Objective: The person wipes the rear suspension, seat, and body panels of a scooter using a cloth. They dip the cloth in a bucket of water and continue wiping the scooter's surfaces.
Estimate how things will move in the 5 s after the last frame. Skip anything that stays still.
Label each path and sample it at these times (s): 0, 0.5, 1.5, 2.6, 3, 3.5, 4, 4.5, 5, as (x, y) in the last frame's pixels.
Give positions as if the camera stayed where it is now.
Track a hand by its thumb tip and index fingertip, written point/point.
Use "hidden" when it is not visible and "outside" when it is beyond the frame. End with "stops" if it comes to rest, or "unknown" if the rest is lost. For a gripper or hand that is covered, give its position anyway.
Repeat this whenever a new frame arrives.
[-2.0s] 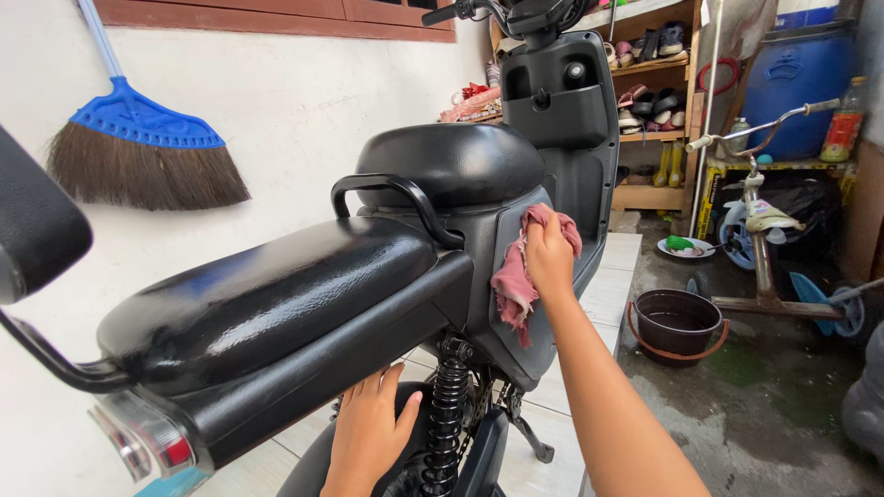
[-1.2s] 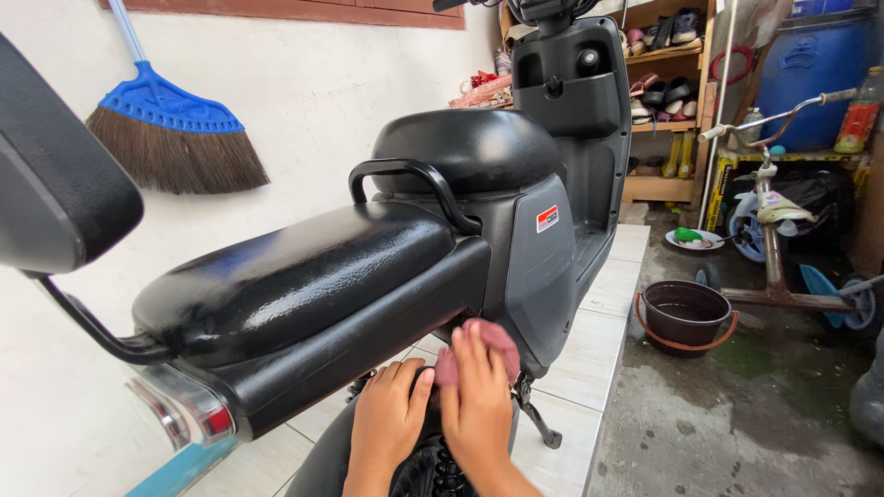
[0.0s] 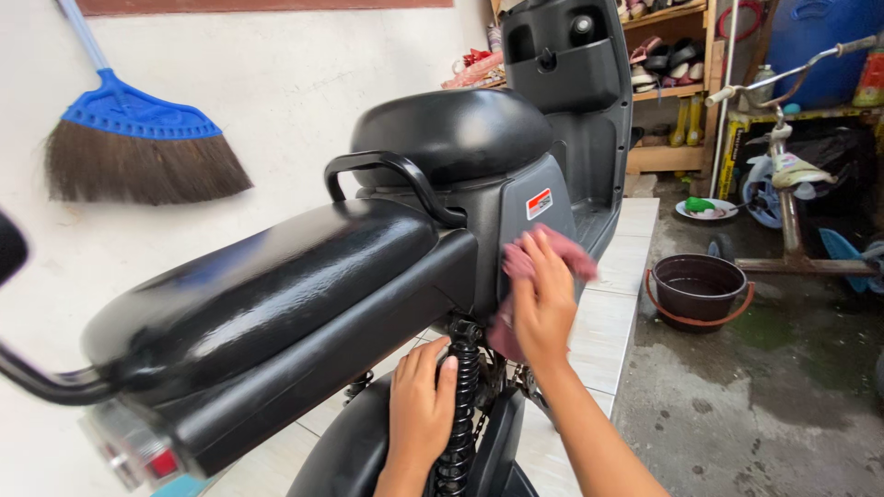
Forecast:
pink cloth: (530, 283) (545, 302) (544, 204) (487, 400) (517, 409) (487, 426) (488, 464) outside outside
left hand: (450, 360)/(443, 342) (465, 364)/(438, 336) (472, 366)/(444, 336) (454, 361)/(441, 335) (455, 363)/(444, 336) (451, 365)/(440, 338) (453, 374)/(437, 343) (413, 444)/(426, 409) (399, 453)/(427, 420)
right hand: (523, 275)/(528, 245) (568, 252)/(560, 249) (540, 151)/(537, 155) (475, 412)/(481, 382) (514, 390)/(510, 382) (492, 410)/(501, 377) outside/(483, 443) outside/(487, 464) outside

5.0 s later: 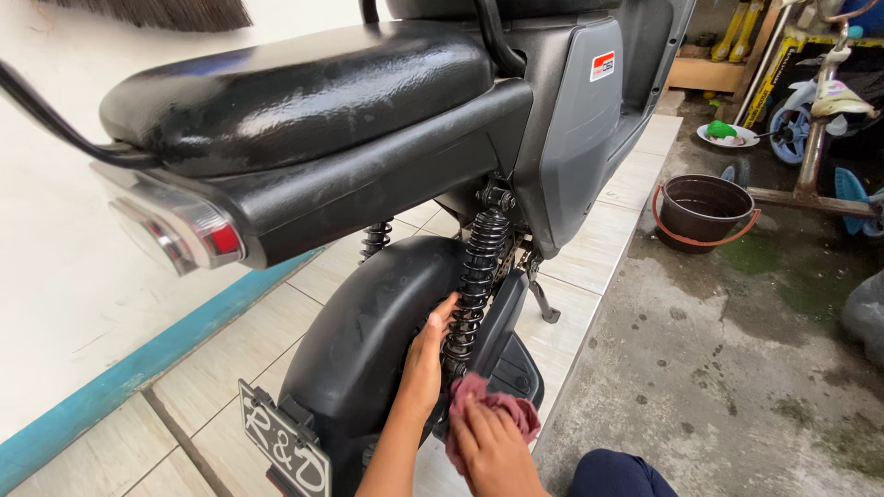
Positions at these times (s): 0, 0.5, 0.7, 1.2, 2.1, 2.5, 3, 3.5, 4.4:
pink cloth: (489, 411) (482, 421) (481, 429) (502, 387) (523, 344) (510, 395) (544, 280) (530, 303) (556, 267)
left hand: (429, 314)/(454, 294) (429, 314)/(452, 296) (440, 320)/(452, 297) (444, 320)/(454, 298) (444, 318)/(455, 297) (460, 335)/(448, 305) (512, 346)/(508, 318) (525, 350)/(520, 322) (534, 274)/(518, 255)
right hand: (464, 444)/(457, 410) (463, 475)/(443, 445) (496, 487)/(466, 469) (510, 398)/(494, 382) (536, 349)/(522, 332) (517, 434)/(495, 403) (556, 278)/(544, 255) (525, 304)/(525, 294) (561, 251)/(550, 246)

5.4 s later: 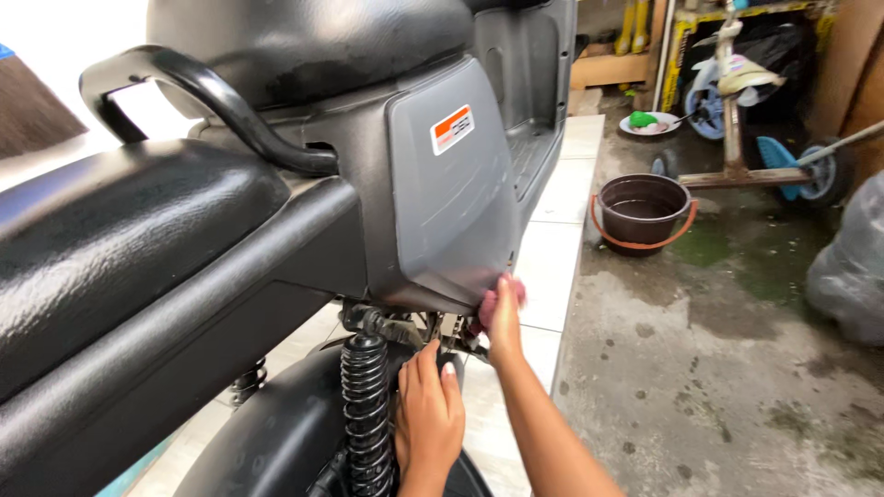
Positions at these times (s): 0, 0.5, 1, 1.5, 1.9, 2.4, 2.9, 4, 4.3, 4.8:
pink cloth: (497, 301) (507, 180) (505, 150) (523, 267) (510, 249) (502, 253) (496, 163) (410, 197) (395, 298) (220, 456)
left hand: (448, 368)/(436, 342) (453, 366)/(439, 342) (460, 368)/(445, 343) (461, 371)/(445, 346) (459, 368)/(445, 344) (426, 372)/(428, 347) (426, 375)/(427, 352) (441, 391)/(430, 368) (361, 462)/(343, 429) outside/(159, 495)
right hand: (493, 289)/(495, 280) (484, 210)/(496, 173) (479, 193)/(497, 146) (533, 236)/(520, 272) (516, 235)/(509, 222) (478, 264)/(497, 235) (483, 172)/(475, 150) (370, 255)/(371, 199) (379, 356)/(370, 311) outside/(189, 460)

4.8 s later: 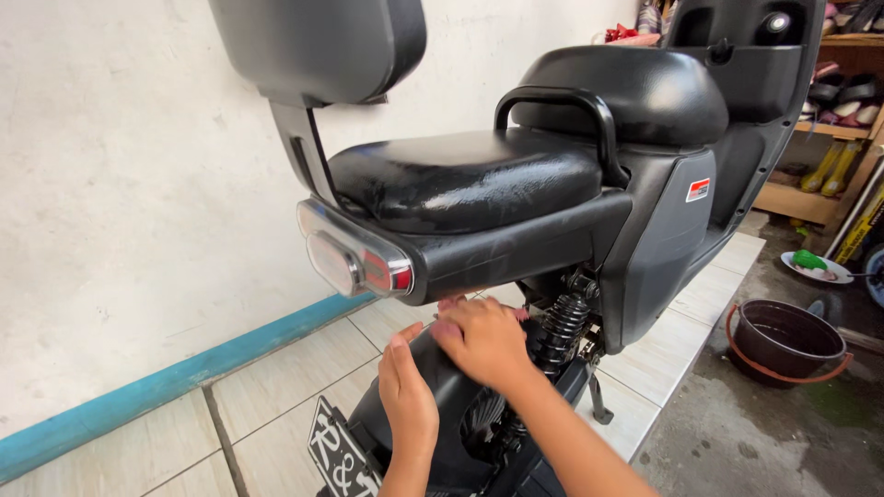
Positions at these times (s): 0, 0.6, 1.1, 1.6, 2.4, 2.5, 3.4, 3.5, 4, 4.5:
pink cloth: (463, 323) (425, 357) (429, 342) (455, 329) (466, 476) (461, 470) (429, 410) (378, 429) (311, 421) (334, 454)
left hand: (394, 339)/(419, 328) (378, 380)/(405, 352) (384, 369)/(389, 339) (451, 338)/(438, 312) outside/(489, 469) outside/(480, 458) (405, 394)/(401, 396) (337, 430)/(344, 425) (317, 426)/(309, 397) (355, 483)/(322, 450)
right hand: (437, 332)/(440, 318) (400, 431)/(388, 383) (400, 403)/(395, 320) (486, 329)/(482, 316) (498, 326)/(494, 317) (498, 325)/(494, 317) (484, 335)/(479, 327) (454, 340)/(446, 329) (373, 346)/(371, 337) (374, 348)/(374, 343)

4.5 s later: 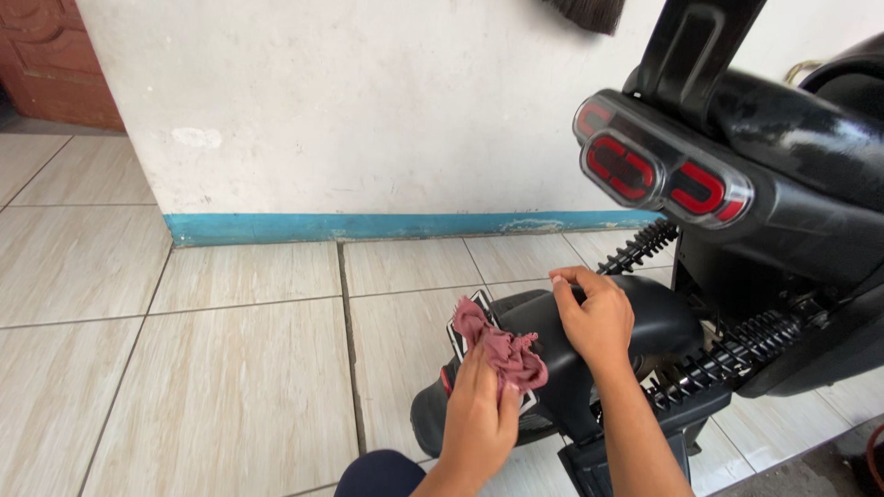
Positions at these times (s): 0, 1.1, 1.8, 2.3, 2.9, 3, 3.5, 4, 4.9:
pink cloth: (500, 351) (459, 320) (506, 309) (529, 348) (517, 358) (521, 358) (490, 348) (485, 365) (589, 395)
left hand: (510, 383)/(491, 341) (475, 340)/(472, 336) (516, 331)/(503, 329) (535, 367)/(514, 358) (526, 351)/(540, 358) (529, 357)/(544, 367) (518, 316)/(533, 323) (521, 347)/(530, 354) (599, 348)/(589, 340)
right hand: (559, 278)/(557, 274) (559, 278)/(562, 282) (556, 275)/(561, 285) (558, 276)/(562, 286) (561, 277)/(562, 283) (561, 277)/(564, 284) (563, 277)/(565, 285) (566, 274)/(568, 283) (593, 385)/(590, 347)

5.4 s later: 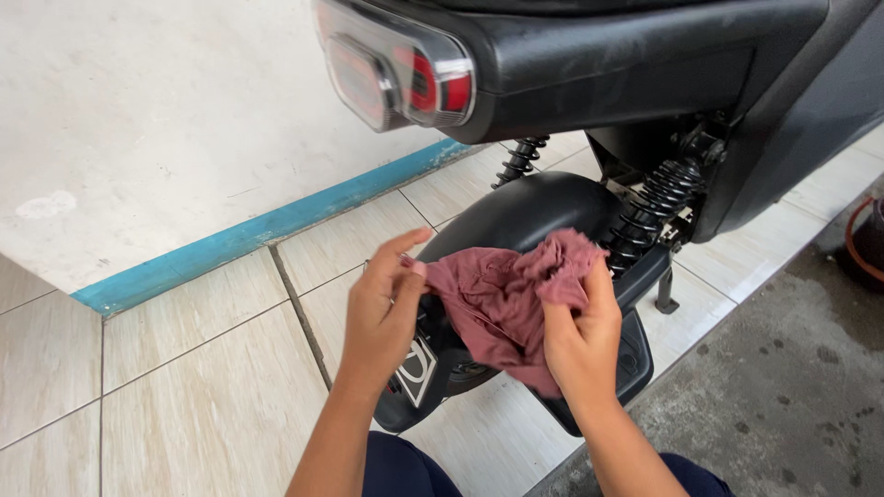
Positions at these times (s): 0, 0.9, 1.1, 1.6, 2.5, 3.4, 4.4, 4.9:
pink cloth: (511, 306) (462, 341) (458, 405) (468, 365) (475, 379) (477, 390) (469, 392) (266, 351)
left hand: (419, 267)/(426, 239) (359, 245)/(426, 239) (352, 251)/(428, 245) (362, 250)/(442, 251) (369, 252)/(448, 255) (370, 250)/(446, 255) (454, 364)/(449, 318) (211, 285)/(229, 273)
right hand: (548, 282)/(555, 244) (456, 367)/(449, 334) (443, 400)/(439, 382) (459, 373)/(453, 338) (474, 379)/(456, 362) (478, 371)/(469, 349) (473, 345)/(478, 323) (399, 185)/(390, 185)

